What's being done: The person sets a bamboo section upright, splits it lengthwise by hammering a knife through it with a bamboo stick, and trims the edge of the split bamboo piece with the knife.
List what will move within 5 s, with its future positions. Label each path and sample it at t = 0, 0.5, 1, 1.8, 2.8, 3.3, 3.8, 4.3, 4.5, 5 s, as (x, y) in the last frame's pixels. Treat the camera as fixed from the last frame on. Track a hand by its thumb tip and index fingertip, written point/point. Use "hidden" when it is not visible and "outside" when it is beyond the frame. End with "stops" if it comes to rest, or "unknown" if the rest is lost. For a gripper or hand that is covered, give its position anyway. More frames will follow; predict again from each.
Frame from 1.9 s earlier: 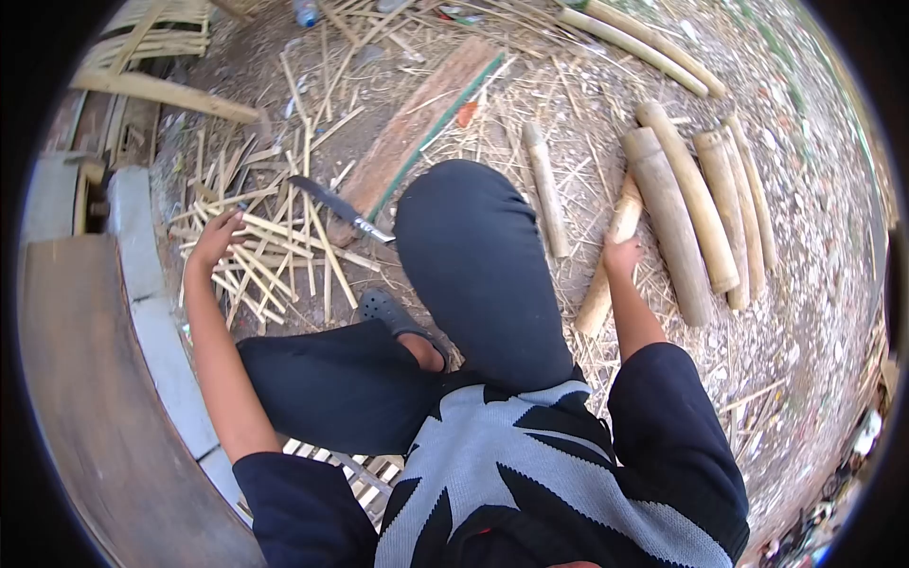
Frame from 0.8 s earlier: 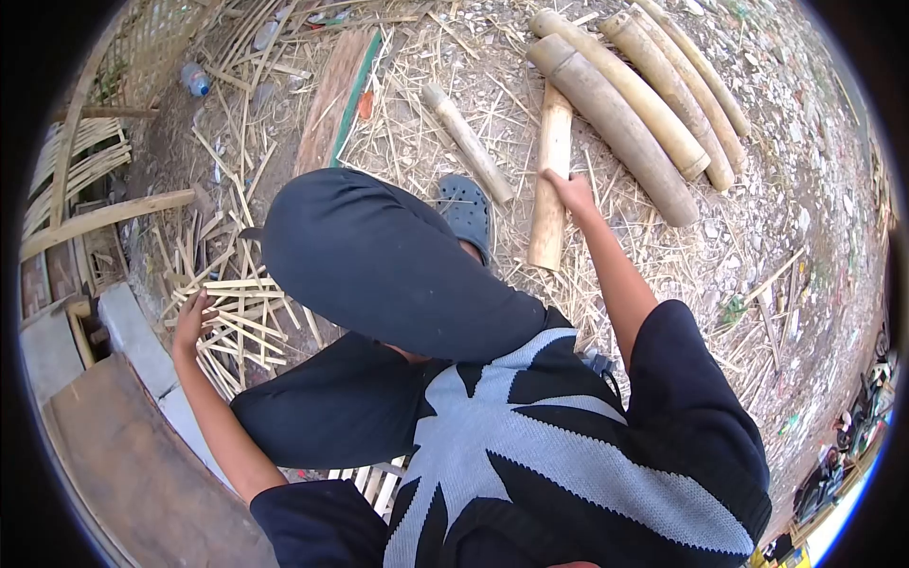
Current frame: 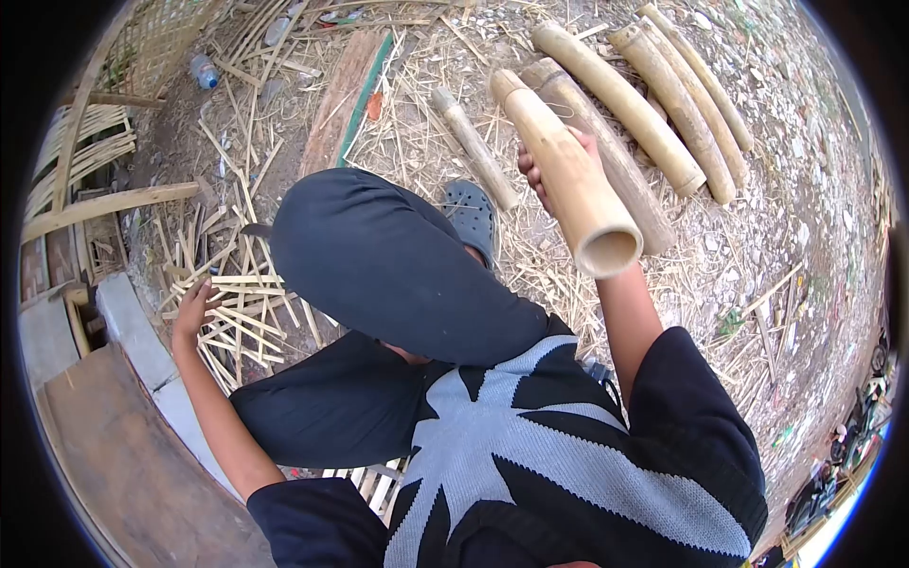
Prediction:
slender pale bamboo section: (560, 162) (528, 149) (516, 133) stops
thick yellow bamboo section: (625, 102) (625, 102) (625, 102) (611, 104) (271, 113) (257, 151) (275, 143) (258, 147) (269, 134) (438, 63)
left hand: (206, 280)/(206, 279) (206, 281)/(206, 276) (206, 284)/(207, 281) (209, 278)/(208, 276) (174, 98)/(146, 111) (244, 173)/(176, 143) (224, 175)/(167, 155) (244, 162)/(171, 137) (286, 164)/(195, 124) (242, 193)/(228, 150)
right hand: (572, 126)/(525, 145) (524, 179)/(533, 166) (570, 149)/(589, 130) (630, 150)/(657, 152) (419, 170)/(436, 117) (368, 168)/(389, 128) (400, 155)/(418, 133) (368, 113)/(335, 146) (374, 80)/(330, 104) (483, 35)/(485, 51)

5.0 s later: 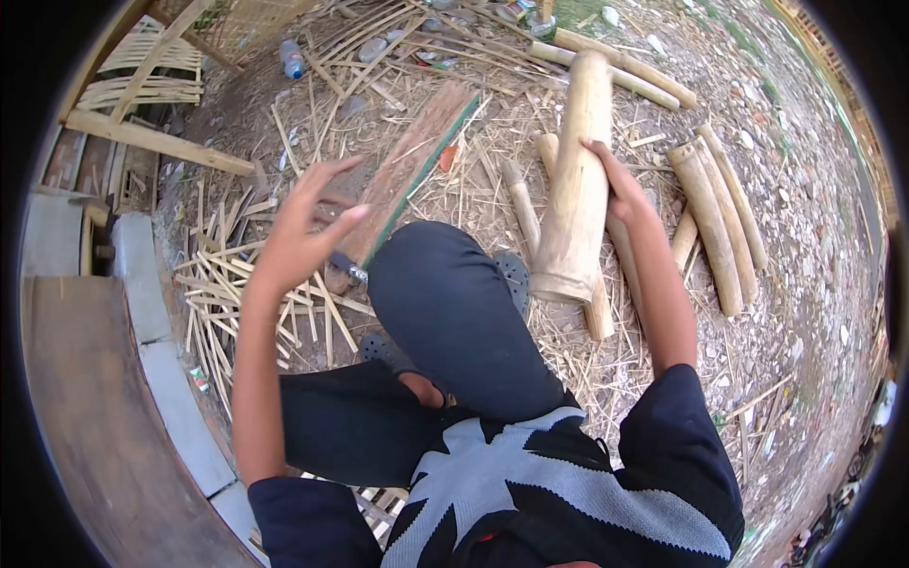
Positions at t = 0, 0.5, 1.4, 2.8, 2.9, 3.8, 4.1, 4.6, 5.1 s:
thick yellow bamboo section: (579, 177) (678, 196) (606, 238) stops
thick grey-brown bamboo section: (625, 256) (625, 256) (627, 248) (334, 163) (330, 166) (304, 190) (278, 195) (318, 132) (288, 181)
left hand: (369, 211)/(358, 162) (275, 256)/(269, 237) (271, 266)/(265, 247) (287, 167)/(269, 124) (309, 181)/(269, 125) (210, 154)/(198, 154) (136, 210)/(163, 202) (218, 216)/(246, 192) (297, 158)/(320, 140)
right hand: (585, 141)/(575, 150) (663, 222)/(693, 197) (620, 265)/(648, 251) (379, 210)/(382, 148) (377, 220)/(374, 159) (418, 240)/(422, 192) (438, 200)/(448, 178) (364, 101)/(421, 48) (281, 232)/(258, 126)

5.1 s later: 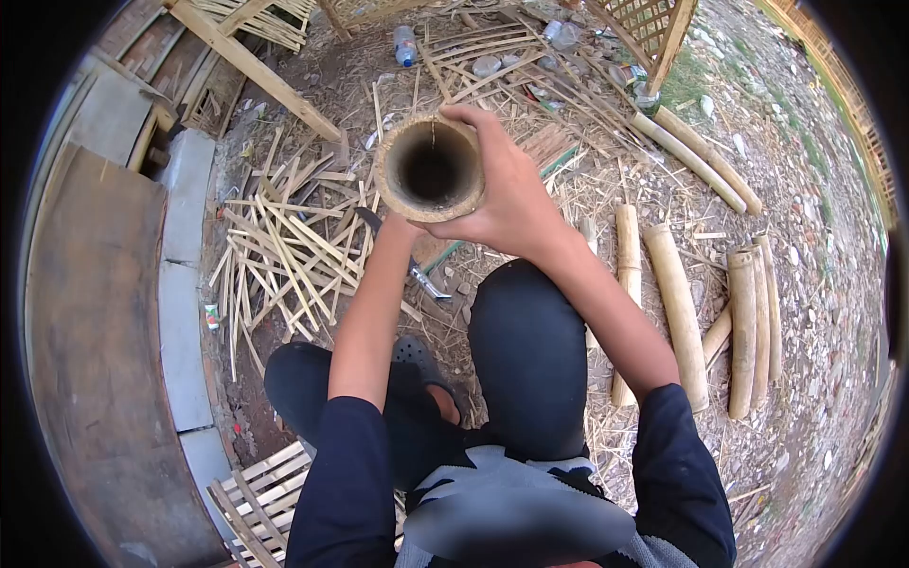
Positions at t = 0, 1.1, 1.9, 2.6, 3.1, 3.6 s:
thick grey-brown bamboo section: (430, 170) (421, 168) (412, 146) (410, 151) (419, 152) (423, 152)
thin bamboo stick: (589, 241) (589, 241) (589, 241) (589, 241) (607, 224) (552, 128)
left hand: (426, 149)/(452, 141) (363, 105)/(384, 103) (390, 101)/(351, 75) (394, 108)/(356, 71) (403, 113)/(364, 76) (391, 110)/(359, 88)
right hand: (426, 220)/(450, 109) (410, 176)/(424, 85) (543, 212)/(571, 195) (588, 297)/(603, 295) (599, 249)/(611, 242) (555, 187)/(584, 163)

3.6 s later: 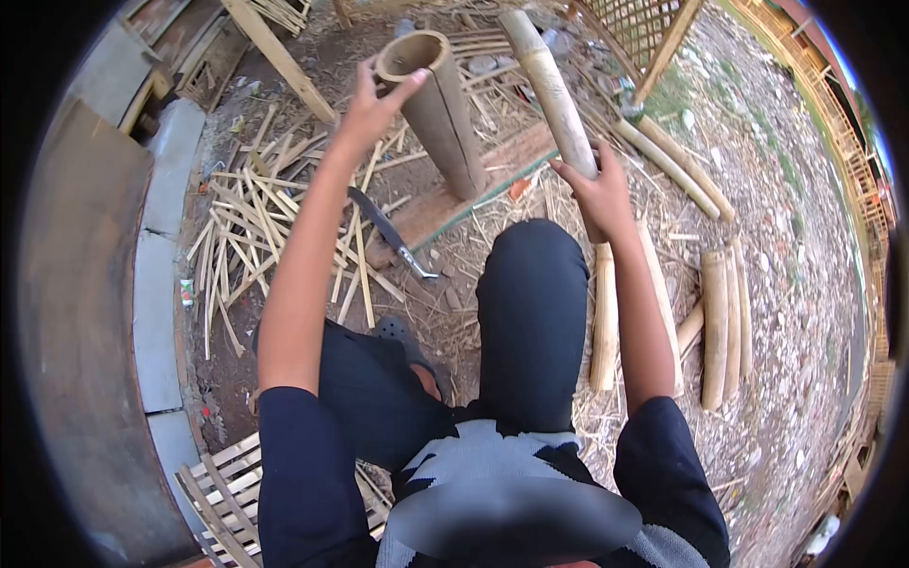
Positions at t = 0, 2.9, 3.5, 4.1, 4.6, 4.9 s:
thick grey-brown bamboo section: (443, 121) (395, 131) (391, 131) (413, 130) stops
thin bamboo stick: (560, 114) (498, 241) stops
large knife with metal handle: (391, 236) (397, 213) (507, 59) (408, 97) stops
left hand: (425, 76)/(388, 57) (375, 70)/(376, 55) (367, 75)/(344, 68) (399, 78)/(371, 66) (403, 74)/(375, 61) (405, 73)/(376, 60)
right hand: (559, 163)/(584, 147) (428, 222)/(436, 209) (556, 92)/(582, 88) (446, 126)/(465, 127) stops

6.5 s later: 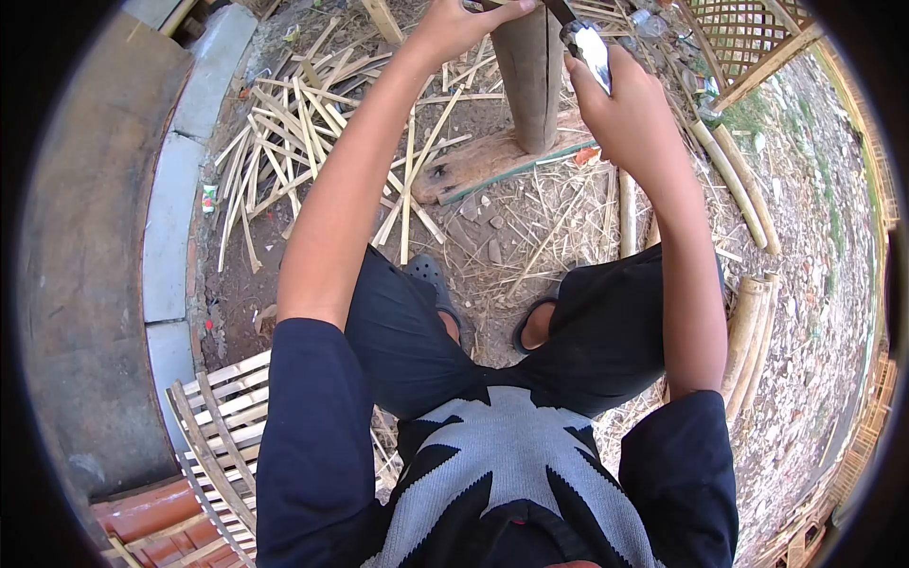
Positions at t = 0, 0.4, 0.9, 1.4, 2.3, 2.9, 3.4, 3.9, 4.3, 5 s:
thick grey-brown bamboo section: (528, 74) (536, 78) (533, 75) (540, 65) (538, 69) (551, 57) (594, 57) (634, 65) (618, 67) (665, 99)
large knife with metal handle: (570, 24) (572, 48) (567, 32) (575, 25) (571, 24) (587, 23) (622, 28) (634, 36) (590, 23) (614, 46)
left hand: (534, 5)/outside (535, 12)/outside (541, 1)/outside outside outside outside (595, 15)/(568, 25) (615, 39)/(619, 68) (579, 30)/(577, 51) (587, 45)/(562, 87)
right hand: (572, 65)/(600, 70) (569, 100)/(600, 104) (561, 81)/(593, 88) (567, 74)/(589, 91) (542, 44)/(558, 72) (556, 36)/(569, 69) (594, 33)/(583, 52) (620, 47)/(594, 62) (577, 32)/(558, 77) (672, 145)/(653, 162)

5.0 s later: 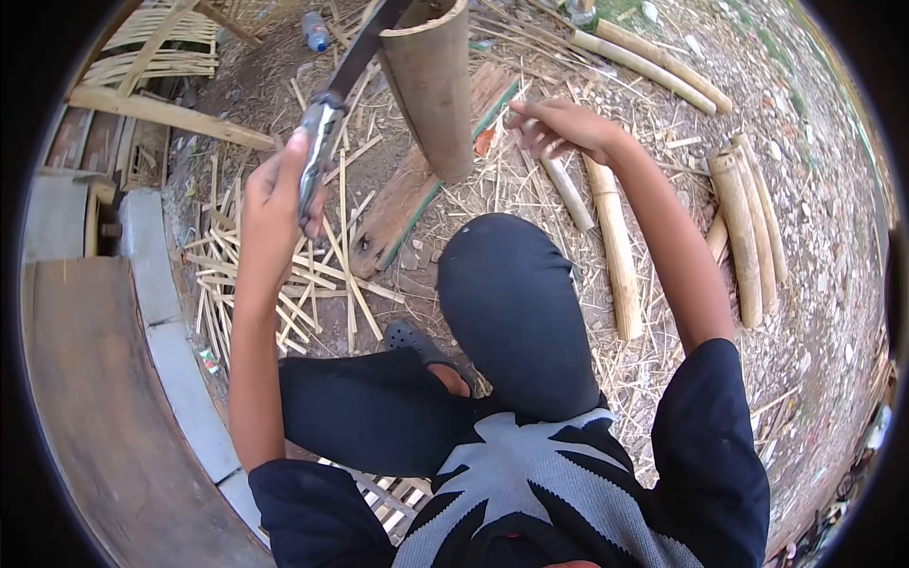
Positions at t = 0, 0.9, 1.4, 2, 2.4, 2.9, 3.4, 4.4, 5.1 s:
thick grey-brown bamboo section: (433, 88) (438, 80) (390, 87) (332, 114) (327, 124) (350, 118) (344, 122) (366, 113) (368, 120)
thin bamboo stick: (564, 185) (550, 164) (567, 137) outside outside outside outside outside outside
large knife with metal handle: (335, 94) (319, 93) (275, 100) (230, 127) (231, 133) (257, 101) (242, 112) (270, 68) (260, 93)
left hand: (299, 133)/(329, 173) (286, 133)/(328, 151) (249, 134)/(287, 162) (214, 158)/(245, 187) (211, 168)/(243, 201) (267, 154)/(254, 165) (249, 165)/(242, 173) (253, 141)/(247, 130) (245, 151)/(236, 149)
right hand: (514, 103)/(515, 129) (566, 211)/(583, 195) (568, 167)/(578, 175) outside outside outside outside outside outside

